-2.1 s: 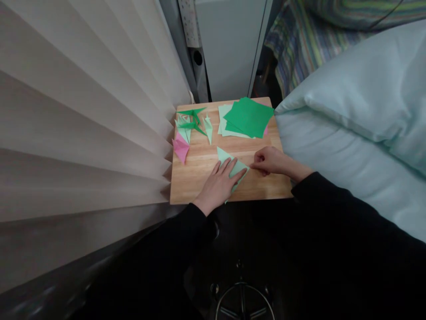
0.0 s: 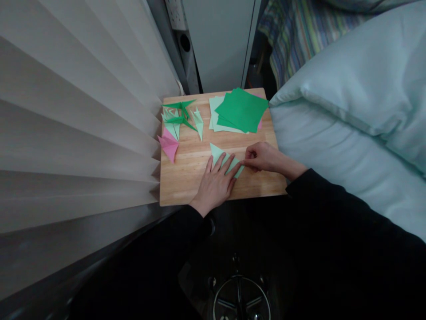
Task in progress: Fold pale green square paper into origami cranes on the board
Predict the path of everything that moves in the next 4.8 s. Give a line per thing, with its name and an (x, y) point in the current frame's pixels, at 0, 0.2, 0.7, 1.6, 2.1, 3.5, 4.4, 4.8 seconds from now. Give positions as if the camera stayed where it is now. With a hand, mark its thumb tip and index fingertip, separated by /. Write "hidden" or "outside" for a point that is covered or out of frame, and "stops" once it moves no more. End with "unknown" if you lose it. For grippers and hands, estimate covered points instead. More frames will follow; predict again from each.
pale green origami sheet: (226, 163) (227, 163) (226, 169) (221, 170) (221, 167) (222, 168) (230, 177) (233, 191)
left hand: (235, 179)/(242, 162) (236, 178)/(240, 161) (224, 175)/(224, 156) (214, 159)/(212, 142) (217, 162)/(214, 146) (217, 163)/(213, 146) (224, 189)/(219, 184) (246, 206)/(235, 194)
right hand: (243, 161)/(249, 164) (243, 165)/(247, 163) (236, 169)/(231, 168) (228, 181)/(224, 164) (223, 176)/(224, 160) (222, 192)/(221, 159) (251, 177)/(255, 168) (239, 193)/(244, 190)

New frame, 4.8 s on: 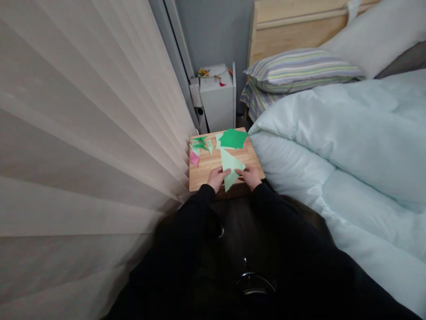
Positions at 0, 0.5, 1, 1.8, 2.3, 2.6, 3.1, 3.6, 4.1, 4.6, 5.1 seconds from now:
pale green origami sheet: (230, 167) (224, 158) (219, 155) (228, 153) (222, 151) (227, 160) (229, 163) (227, 166) (227, 165) (228, 172) (228, 171)
left hand: (236, 168)/(232, 169) (223, 155)/(220, 158) (218, 151)/(215, 154) (231, 162)/(225, 152) (221, 155)/(216, 149) (225, 161)/(222, 156) (223, 166)/(224, 159) (228, 172)/(226, 163) (224, 170)/(224, 166) stops
right hand: (233, 168)/(237, 170) (229, 160)/(232, 164) (228, 158)/(229, 161) (225, 154)/(230, 161) (231, 158)/(234, 161) (230, 160)/(230, 158) (234, 165)/(234, 165) (235, 169)/(226, 161) (227, 175)/(229, 165) (229, 176)/(226, 167) (232, 173)/(234, 169)

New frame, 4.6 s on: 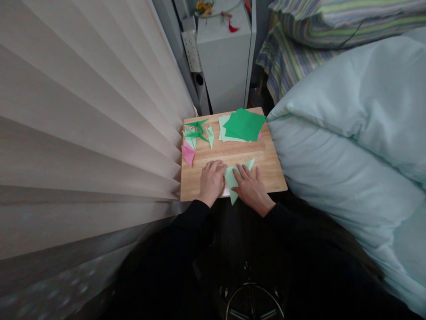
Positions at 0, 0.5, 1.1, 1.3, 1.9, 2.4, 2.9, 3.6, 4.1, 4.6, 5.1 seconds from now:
left hand: (225, 174)/(230, 170) (227, 178)/(230, 170) (235, 185)/(232, 173) (234, 186)/(233, 172) (236, 185)/(237, 173) (235, 184)/(238, 172) (235, 185)/(242, 182) (238, 187)/(247, 180) (236, 184)/(243, 173) stops
right hand: (235, 185)/(232, 171) (239, 181)/(242, 175) (241, 177)/(241, 174) (241, 177)/(240, 175) (243, 175)/(240, 174) (244, 174)/(241, 174) (252, 170)/(253, 172) (252, 174)/(249, 176) (255, 176)/(254, 177) (249, 175)/(249, 175) (251, 170)/(253, 172)

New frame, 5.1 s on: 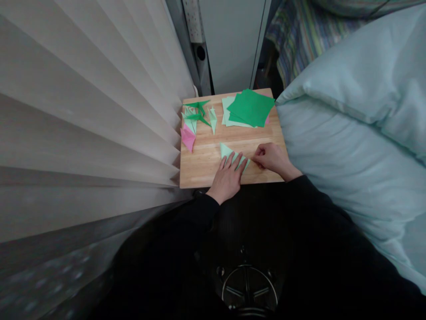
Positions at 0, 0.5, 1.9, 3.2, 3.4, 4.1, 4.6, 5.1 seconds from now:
pale green origami sheet: (234, 160) (234, 160) (234, 161) (236, 162) (238, 163) (239, 168) (237, 166) (235, 175)
left hand: (238, 175)/(247, 160) (238, 173)/(246, 158) (241, 173)/(247, 158) (241, 176)/(250, 161) (243, 176)/(251, 161) (235, 165)/(234, 149) (230, 159)/(225, 142) (231, 165)/(233, 159)
right hand: (255, 158)/(257, 160) (254, 160)/(255, 161) (249, 171)/(250, 170) (260, 156)/(264, 159) (259, 156)/(262, 159) (249, 164)/(253, 163) (249, 164)/(253, 163) (249, 157)/(253, 159)

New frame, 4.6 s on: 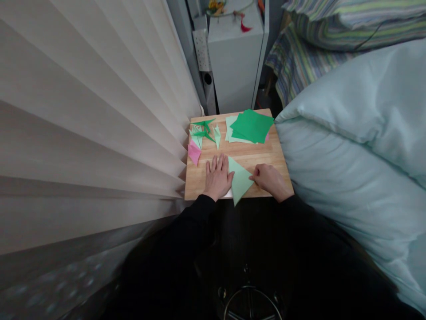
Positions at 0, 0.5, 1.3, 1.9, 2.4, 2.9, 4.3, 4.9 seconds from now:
pale green origami sheet: (240, 180) (238, 189) (258, 189) (257, 194) (258, 196) (256, 200) (251, 201) (251, 204)
left hand: (233, 172)/(228, 156) (233, 179)/(235, 172) (249, 169)/(244, 171) (248, 172)/(245, 174) (252, 176)/(244, 181) (250, 176)/(242, 182) (242, 170)/(238, 172) (230, 163)/(228, 168)
right hand: (251, 177)/(255, 177) (251, 171)/(254, 173) (249, 176)/(250, 182) (249, 180)/(250, 187) (249, 181)/(251, 190) (248, 182)/(248, 191) (244, 183)/(247, 193) (243, 186)/(247, 195)

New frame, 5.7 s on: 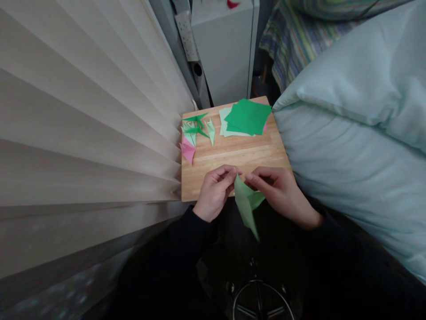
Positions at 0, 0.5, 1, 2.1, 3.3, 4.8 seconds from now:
pale green origami sheet: (247, 203) (231, 223) (254, 200) (246, 211) (243, 170) (244, 169)
left hand: (242, 170)/(240, 174) (250, 179)/(248, 173) (253, 182)/(247, 182) (243, 172)/(240, 175) (234, 177)/(237, 165) (235, 177)/(238, 164)
right hand: (243, 175)/(245, 186) (245, 181)/(247, 182) (247, 173)/(250, 177) (238, 187)/(244, 193) (246, 171)/(248, 167) (247, 172)/(252, 169)

